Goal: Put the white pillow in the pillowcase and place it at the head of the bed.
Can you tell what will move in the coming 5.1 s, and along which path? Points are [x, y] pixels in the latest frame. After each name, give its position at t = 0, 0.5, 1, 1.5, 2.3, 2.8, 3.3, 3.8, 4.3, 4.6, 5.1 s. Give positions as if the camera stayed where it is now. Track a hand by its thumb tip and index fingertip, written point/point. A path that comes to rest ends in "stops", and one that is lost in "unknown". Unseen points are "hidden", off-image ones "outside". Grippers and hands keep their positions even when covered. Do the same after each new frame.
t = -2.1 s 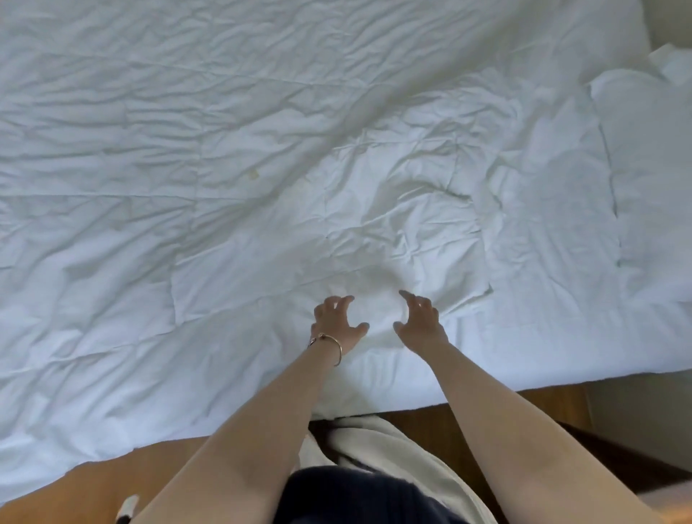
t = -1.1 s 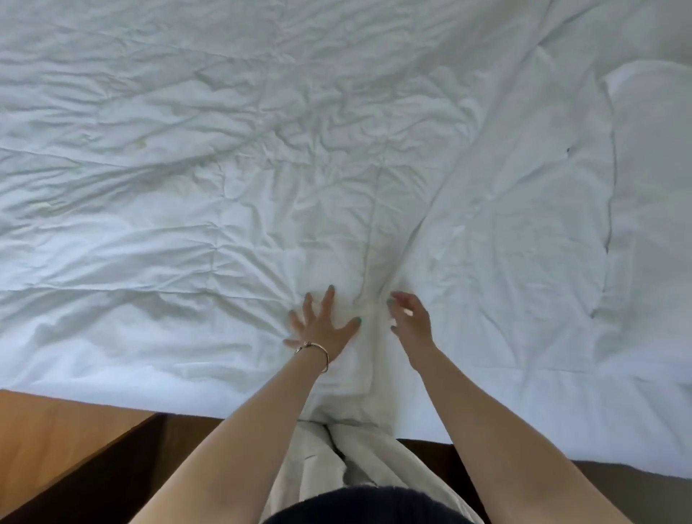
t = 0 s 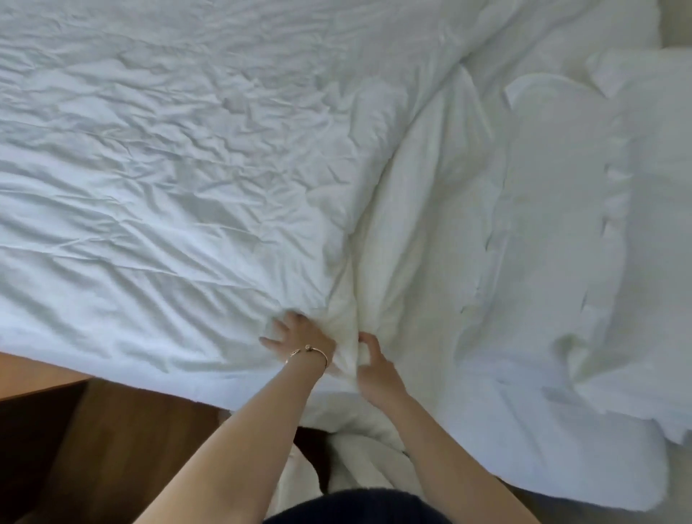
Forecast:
white quilted duvet: [216, 189] [252, 179] [284, 165] [276, 160] [376, 127] [559, 174] [640, 204] [637, 140] hidden hidden hidden
left hand: [317, 337]/[293, 313] [404, 310]/[387, 265] [383, 269]/[400, 216] [345, 373]/[384, 332] [548, 298]/[558, 244] outside outside outside unknown
right hand: [366, 369]/[352, 335] [413, 238]/[438, 227] [412, 240]/[435, 203] [444, 254]/[499, 254] [583, 392]/[635, 357] outside outside outside unknown

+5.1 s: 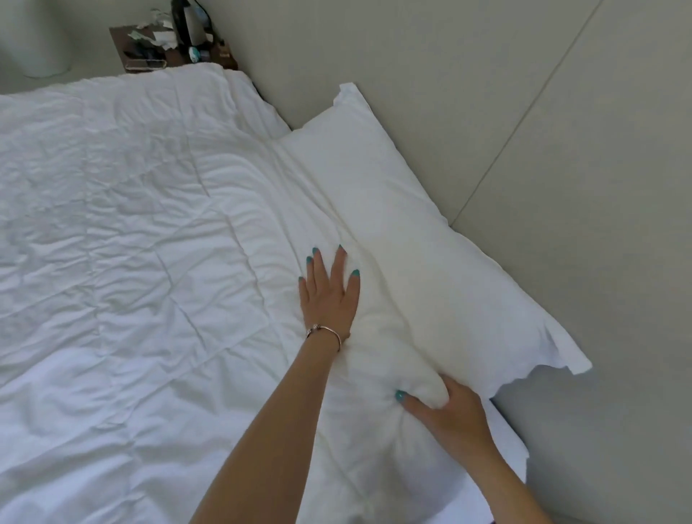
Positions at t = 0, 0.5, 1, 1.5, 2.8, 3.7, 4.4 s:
white quilted duvet: hidden [142, 447] outside outside outside outside [57, 185]

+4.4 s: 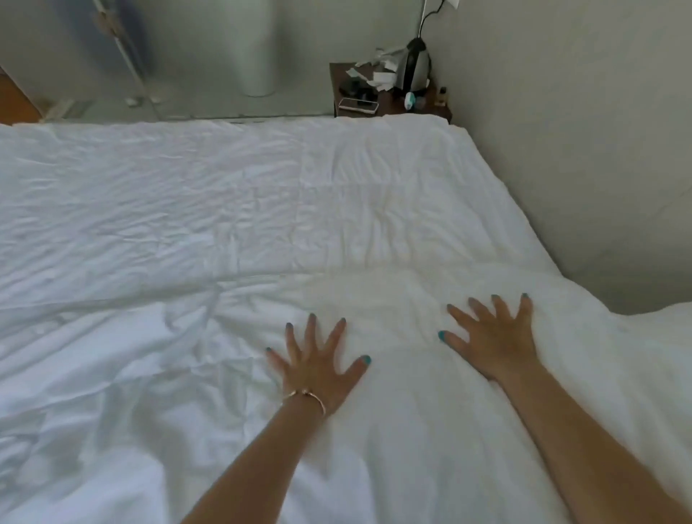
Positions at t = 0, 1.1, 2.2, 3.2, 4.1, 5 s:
white quilted duvet: [281, 292] [223, 329] [419, 365] [387, 338] [404, 295] [519, 344]
left hand: [365, 358]/[340, 318] outside/[343, 469] outside outside [598, 310]/[560, 279] outside
right hand: [442, 333]/[449, 302] outside/[526, 465] outside outside outside outside

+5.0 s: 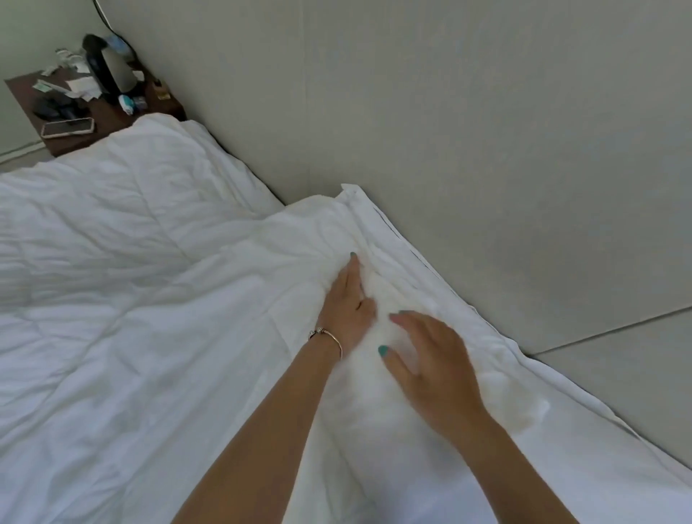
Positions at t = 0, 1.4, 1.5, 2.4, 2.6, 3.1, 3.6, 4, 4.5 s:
white quilted duvet: [205, 335] [44, 438] [44, 438] [44, 438] [10, 475] outside outside stops
left hand: [365, 296]/[354, 256] outside outside outside outside outside outside outside outside
right hand: [385, 350]/[390, 316] outside outside outside outside outside outside outside outside

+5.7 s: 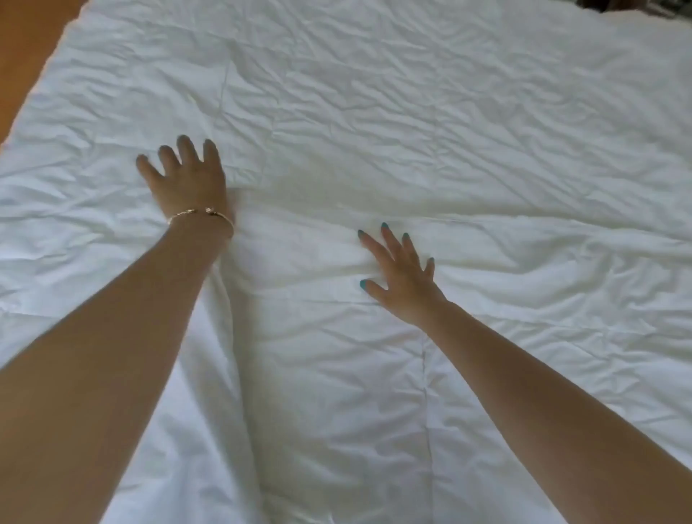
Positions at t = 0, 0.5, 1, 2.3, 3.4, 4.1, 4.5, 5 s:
white quilted duvet: [368, 238] [371, 215] [371, 215] [312, 273] [192, 223] [305, 214] [305, 214] [351, 216]
left hand: [211, 190]/[206, 139] [329, 251]/[315, 216] [325, 250]/[313, 218] [289, 313]/[285, 282] outside [186, 264]/[169, 211] [279, 255]/[273, 193] [285, 205]/[291, 206]
right hand: [363, 279]/[364, 230] [352, 276]/[361, 225] [354, 270]/[363, 230] [335, 302]/[343, 263] [80, 228]/[107, 185] [215, 236]/[210, 212] [353, 250]/[365, 205] [396, 225]/[375, 221]

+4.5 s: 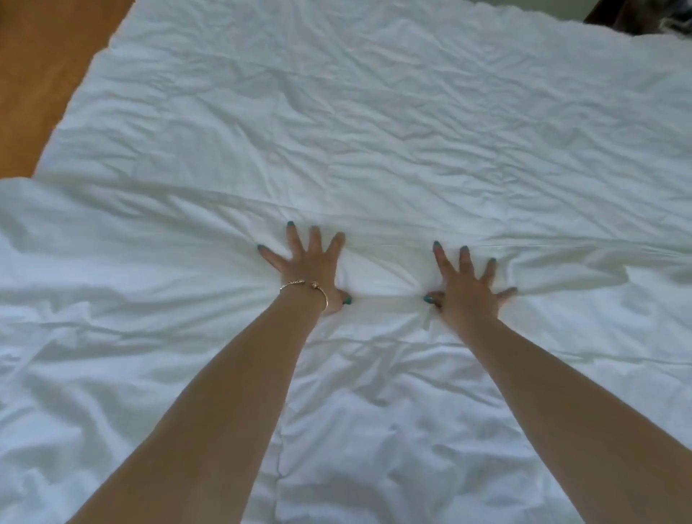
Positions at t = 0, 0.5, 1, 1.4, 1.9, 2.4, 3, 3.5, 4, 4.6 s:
white quilted duvet: [389, 248] [394, 246] [376, 235] [338, 233] [338, 233] [338, 233] [338, 233] [338, 233] [9, 382] [23, 372]
left hand: [346, 300]/[337, 232] [358, 246]/[360, 246] [364, 228]/[360, 220] [404, 230]/[381, 199] [412, 223]/[386, 186] [293, 274]/[264, 230] [177, 292]/[165, 254] outside outside outside
right hand: [427, 291]/[439, 242] [476, 262]/[452, 259] [502, 230]/[494, 227] [447, 239]/[459, 207] [438, 233]/[451, 204] [378, 237]/[379, 211] [273, 287]/[281, 245] outside/[49, 465] [55, 520]/[60, 458] outside/[50, 464]

